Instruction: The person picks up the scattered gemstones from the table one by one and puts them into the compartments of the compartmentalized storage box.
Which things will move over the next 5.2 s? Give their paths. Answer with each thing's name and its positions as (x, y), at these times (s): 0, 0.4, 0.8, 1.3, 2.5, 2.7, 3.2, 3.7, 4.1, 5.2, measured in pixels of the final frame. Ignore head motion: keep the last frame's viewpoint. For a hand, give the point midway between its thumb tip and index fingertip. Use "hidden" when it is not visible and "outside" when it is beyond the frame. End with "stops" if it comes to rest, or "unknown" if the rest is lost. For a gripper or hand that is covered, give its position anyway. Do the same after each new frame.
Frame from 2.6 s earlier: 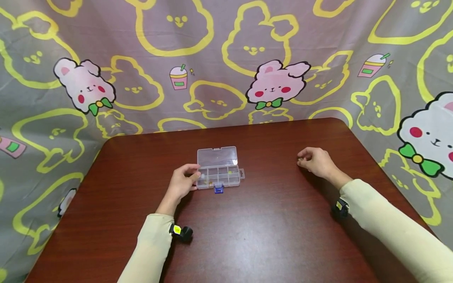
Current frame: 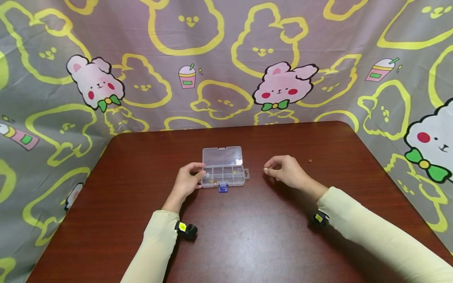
small pale gemstone: (265, 169) (253, 172) (242, 173) (233, 175) hidden hidden hidden hidden hidden hidden
right hand: (265, 171) (252, 173) (241, 176) (231, 176) (228, 176) (230, 176) (240, 172) (262, 173) (285, 171) (309, 163)

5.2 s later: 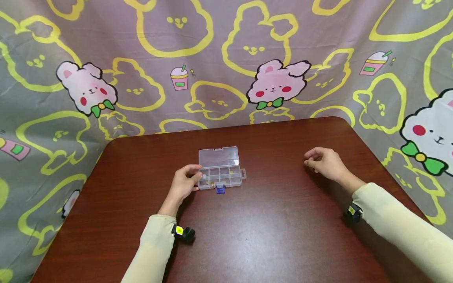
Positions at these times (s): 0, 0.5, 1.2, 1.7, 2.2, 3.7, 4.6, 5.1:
small amber gemstone: (306, 158) (306, 158) (307, 158) (307, 159) (307, 158) (273, 167) (250, 173) (241, 175)
right hand: (305, 161) (309, 158) (308, 159) (307, 160) (307, 160) (274, 169) (250, 175) (240, 177)

